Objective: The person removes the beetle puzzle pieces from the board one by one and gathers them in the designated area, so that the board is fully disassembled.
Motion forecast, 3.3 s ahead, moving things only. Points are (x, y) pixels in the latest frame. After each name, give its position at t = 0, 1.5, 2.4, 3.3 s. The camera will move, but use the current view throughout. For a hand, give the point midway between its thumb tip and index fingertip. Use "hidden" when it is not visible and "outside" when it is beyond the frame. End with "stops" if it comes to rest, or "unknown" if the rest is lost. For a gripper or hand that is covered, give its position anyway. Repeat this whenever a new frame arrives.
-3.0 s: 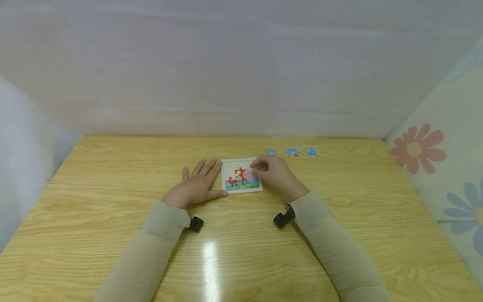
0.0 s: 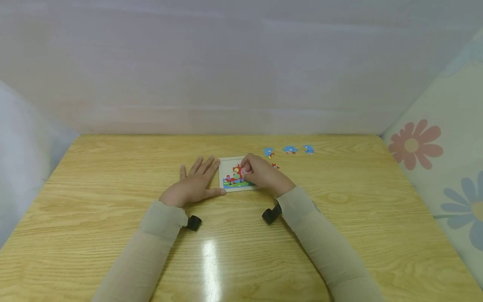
red and yellow puzzle piece: (238, 172) (236, 172) (249, 163) (284, 161)
right hand: (236, 172) (234, 171) (247, 163) (282, 162)

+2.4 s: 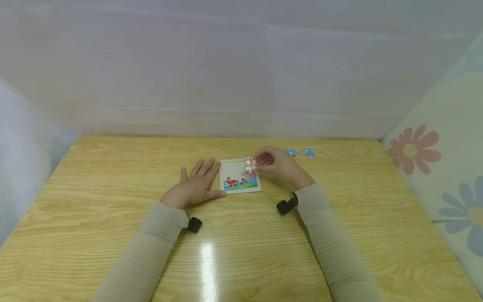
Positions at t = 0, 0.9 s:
red and yellow puzzle piece: (250, 165) (284, 164)
right hand: (248, 165) (282, 164)

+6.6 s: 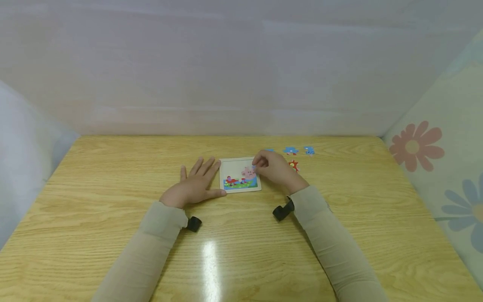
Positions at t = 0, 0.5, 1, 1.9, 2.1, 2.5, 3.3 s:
pink puzzle piece: (248, 172) (249, 172) (249, 172) (249, 172) (249, 172) (249, 168) (272, 158)
right hand: (248, 168) (248, 168) (248, 169) (245, 172) (243, 171) (244, 167) (267, 156)

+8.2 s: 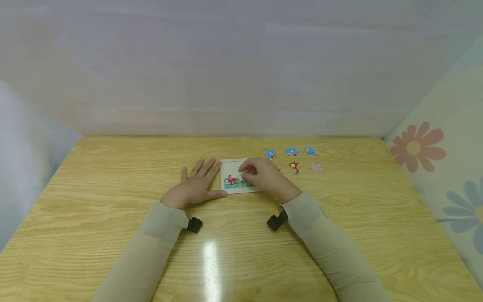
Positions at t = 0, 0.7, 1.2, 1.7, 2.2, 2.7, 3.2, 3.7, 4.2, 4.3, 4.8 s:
red, green and blue corner puzzle piece: (230, 181) (230, 182) (230, 183) (231, 183) (231, 183) (231, 184) (231, 183) (232, 181) (234, 179) (235, 179) (252, 182)
right hand: (235, 174) (228, 182) (228, 184) (228, 184) (228, 184) (228, 184) (228, 184) (229, 178) (230, 177) (232, 177) (250, 181)

